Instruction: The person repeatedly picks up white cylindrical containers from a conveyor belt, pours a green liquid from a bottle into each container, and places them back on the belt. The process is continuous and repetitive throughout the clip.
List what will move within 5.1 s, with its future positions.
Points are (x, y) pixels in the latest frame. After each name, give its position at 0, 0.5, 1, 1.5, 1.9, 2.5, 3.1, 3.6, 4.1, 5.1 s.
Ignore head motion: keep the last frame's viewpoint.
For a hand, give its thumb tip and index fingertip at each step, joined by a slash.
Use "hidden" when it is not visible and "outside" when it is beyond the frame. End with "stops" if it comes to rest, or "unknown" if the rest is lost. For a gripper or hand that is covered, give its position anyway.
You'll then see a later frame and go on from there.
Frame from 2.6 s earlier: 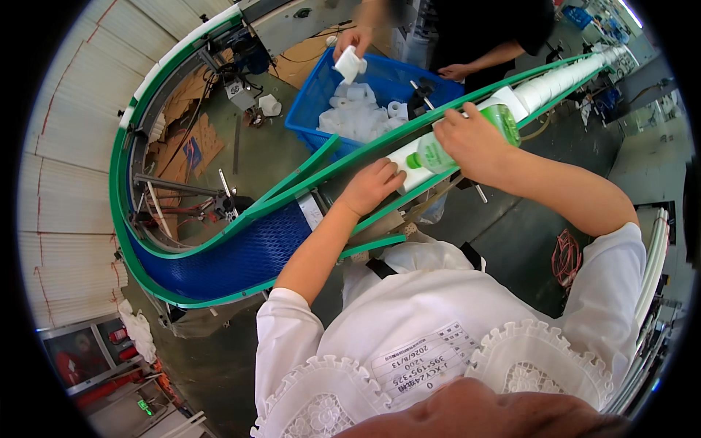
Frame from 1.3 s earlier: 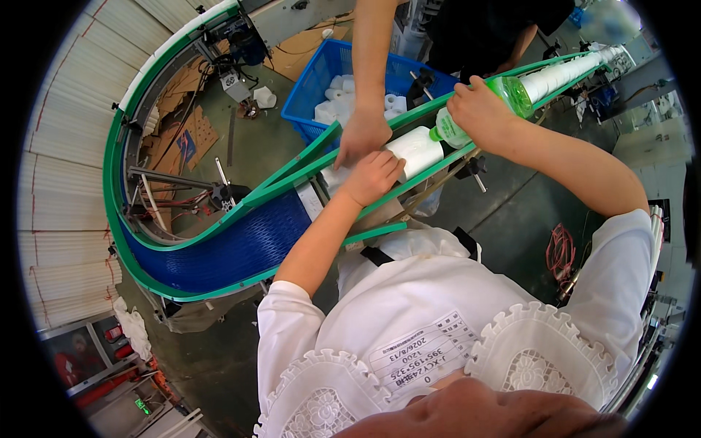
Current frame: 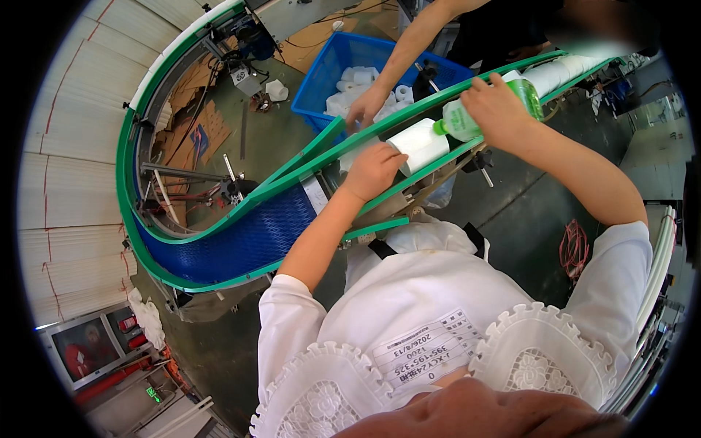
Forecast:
green plastic bottle: (491, 111) (507, 143) (526, 183) (540, 194) (556, 211) (538, 166) (502, 104) (489, 103) (493, 102) (510, 90)
white paper roll: (418, 147) (410, 143) (277, 221) (291, 181) (291, 181) (291, 181) hidden hidden hidden hidden
white paper roll: hidden (467, 117) (467, 117) (467, 117) (461, 120) (465, 121) (450, 123) (442, 124) (441, 123) (459, 114)
left hand: (397, 165)/(404, 153) (403, 144)/(383, 139) (246, 237)/(243, 229) (386, 151)/(374, 140) (444, 131)/(431, 119) (417, 135)/(433, 124) (441, 150)/(447, 137) (439, 161)/(447, 140) (438, 163)/(447, 139) (442, 151)/(444, 137)
right hand: (488, 123)/(477, 106) (507, 162)/(508, 130) (533, 206)/(532, 168) (543, 221)/(544, 174) (559, 231)/(561, 194) (539, 186)/(537, 151) (502, 118)/(488, 98) (488, 119)/(476, 106) (490, 115)/(479, 102) (512, 103)/(497, 82)

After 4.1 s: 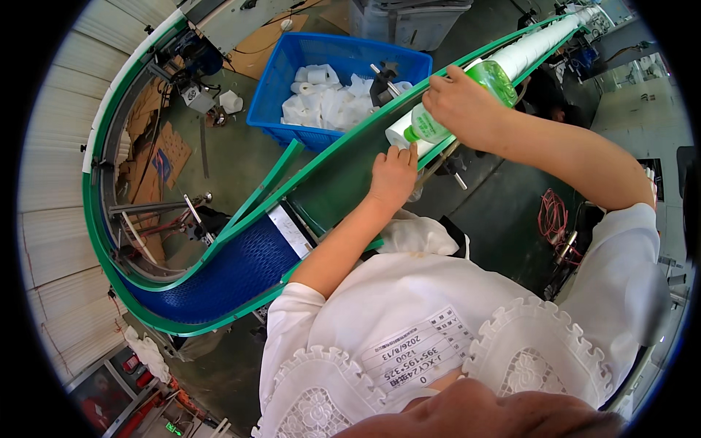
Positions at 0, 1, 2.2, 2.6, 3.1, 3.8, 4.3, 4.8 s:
green plastic bottle: (462, 103) (480, 86) (536, 172) (530, 252) (532, 215) (480, 185) (457, 189) (422, 149)
white paper roll: (407, 135) (428, 130) (427, 214) (427, 214) hidden hidden hidden hidden
white paper roll: (464, 96) (464, 96) (464, 96) (464, 96) (399, 128) (360, 169) (344, 186) (350, 190)
white paper roll: (484, 78) (484, 78) (484, 78) (484, 78) (421, 110) (397, 152) stops
white paper roll: (506, 69) (506, 69) (506, 69) (506, 69) (460, 91) (430, 131) stops
white paper roll: (522, 59) (522, 59) (522, 59) (499, 61) (479, 78) (463, 95) stops
left hand: (407, 170)/(414, 144) (410, 158)/(411, 143) (440, 85)/(447, 70) (501, 62)/(508, 53) (468, 83)/(477, 74) (336, 171)/(345, 184) (327, 188)/(320, 196) (338, 206)/(338, 199)
right hand: (460, 117)/(447, 104) (483, 99)/(466, 79) (535, 187)/(535, 161) (529, 258)/(532, 245) (531, 228)/(534, 204) (481, 214)/(477, 162) (457, 222)/(453, 165) (446, 175)/(442, 125)

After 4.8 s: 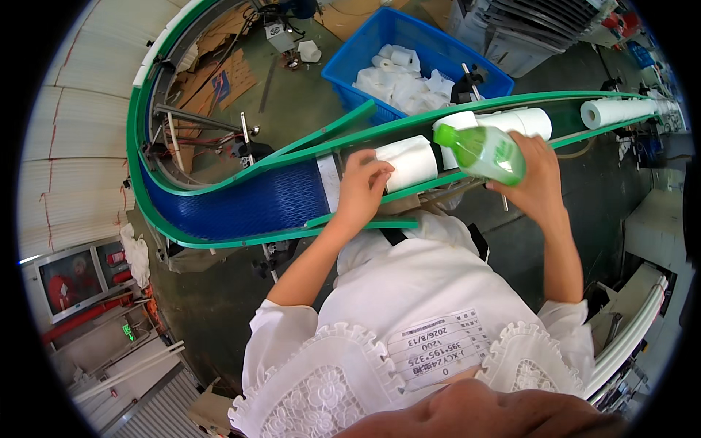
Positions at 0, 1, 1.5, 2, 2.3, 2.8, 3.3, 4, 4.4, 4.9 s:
green plastic bottle: (484, 152) (436, 105) (427, 107) (479, 101) (470, 99) (478, 100) (468, 109) (535, 167) (538, 189) (524, 176)
white paper roll: (406, 163) (402, 167) (402, 165) (405, 162) (406, 163) (406, 162) (406, 162) (198, 216) (198, 216) hidden
white paper roll: (456, 131) (456, 131) (456, 131) (456, 131) (456, 131) (456, 131) (456, 131) (463, 138) (478, 135) (480, 135)
left hand: (387, 175)/(390, 169) (393, 181)/(397, 167) (390, 183)/(395, 168) (392, 179)/(392, 164) (392, 180)/(388, 166) (392, 181)/(388, 166) (390, 182)/(385, 166) (449, 139)/(422, 140) (468, 151)/(443, 115) (432, 167)/(460, 130)
right hand: (496, 185)/(510, 138) (437, 116)/(419, 111) (434, 113)/(410, 108) (486, 110)/(468, 100) (478, 106)/(457, 94) (484, 114)/(462, 100) (473, 121)/(448, 106) (532, 187)/(544, 152) (531, 206)/(546, 176) (518, 199)/(538, 164)

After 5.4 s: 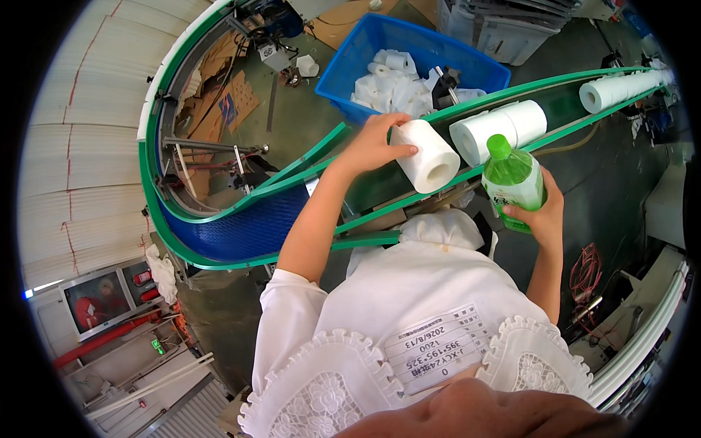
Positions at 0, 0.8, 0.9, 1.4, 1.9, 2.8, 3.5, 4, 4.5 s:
green plastic bottle: (513, 183) (474, 194) (470, 185) (466, 154) (463, 148) (503, 124) (481, 150) (470, 205) (459, 216)
white paper roll: (425, 155) (402, 172) (401, 173) (393, 173) (394, 171) (394, 171) (396, 169) (390, 184) (403, 187)
left hand: (412, 154)/(406, 110) (404, 186)/(361, 163) (405, 187)/(361, 165) (399, 182)/(373, 162) (396, 179)/(376, 165) (398, 189)/(377, 170) (397, 185)/(375, 169) (379, 212)/(362, 182) (379, 195)/(378, 182)
right hand: (506, 209)/(527, 166) (512, 209)/(495, 162) (512, 196)/(488, 152) (490, 162)/(448, 132) (477, 152)/(446, 123) (524, 135)/(495, 101) (500, 166)/(482, 123) (480, 239)/(456, 171) (476, 249)/(445, 187)

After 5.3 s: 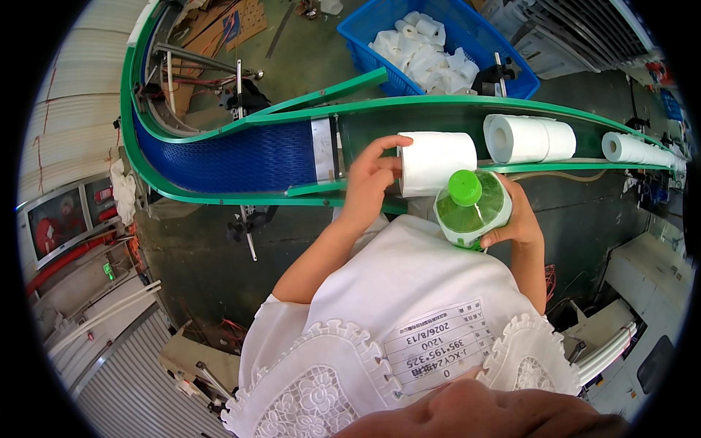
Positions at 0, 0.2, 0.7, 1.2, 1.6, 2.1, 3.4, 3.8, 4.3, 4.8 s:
left hand: (400, 170)/(408, 140) (397, 175)/(408, 142) (396, 184)/(406, 145) (398, 183)/(405, 146) (398, 184)/(406, 144) (394, 179)/(391, 170) (393, 174)/(392, 173) (394, 182)/(393, 175) (388, 163)/(389, 163) (350, 114)/(347, 107)

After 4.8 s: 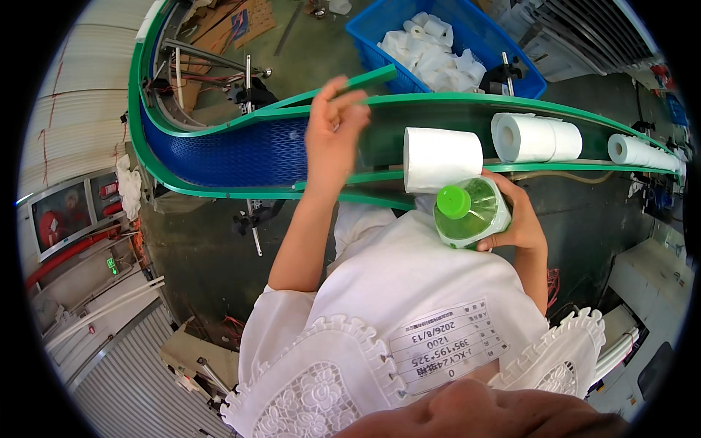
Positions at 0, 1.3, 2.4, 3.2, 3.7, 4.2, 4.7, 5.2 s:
green plastic bottle: (471, 212) (547, 240) (504, 121) (561, 147) stops
white paper roll: (442, 160) (193, 158) hidden hidden hidden hidden hidden hidden
white paper roll: (524, 138) (524, 138) (409, 122) (493, 125) (486, 123) (487, 120) (486, 113) (471, 108)
left hand: (358, 108)/(356, 102) (483, 146)/(472, 116) (358, 120)/(350, 94) (402, 128)/(393, 72) (443, 150)/(437, 117) (439, 143)/(433, 109) (405, 139)/(380, 84) (407, 98)/(374, 51)
right hand: (478, 252)/(473, 178) (532, 267)/(550, 215) (491, 146)/(503, 98) (494, 128)/(511, 99) (501, 107)/(534, 83) (497, 120)/(535, 92) (505, 117)/(523, 96) (501, 113)/(513, 90)

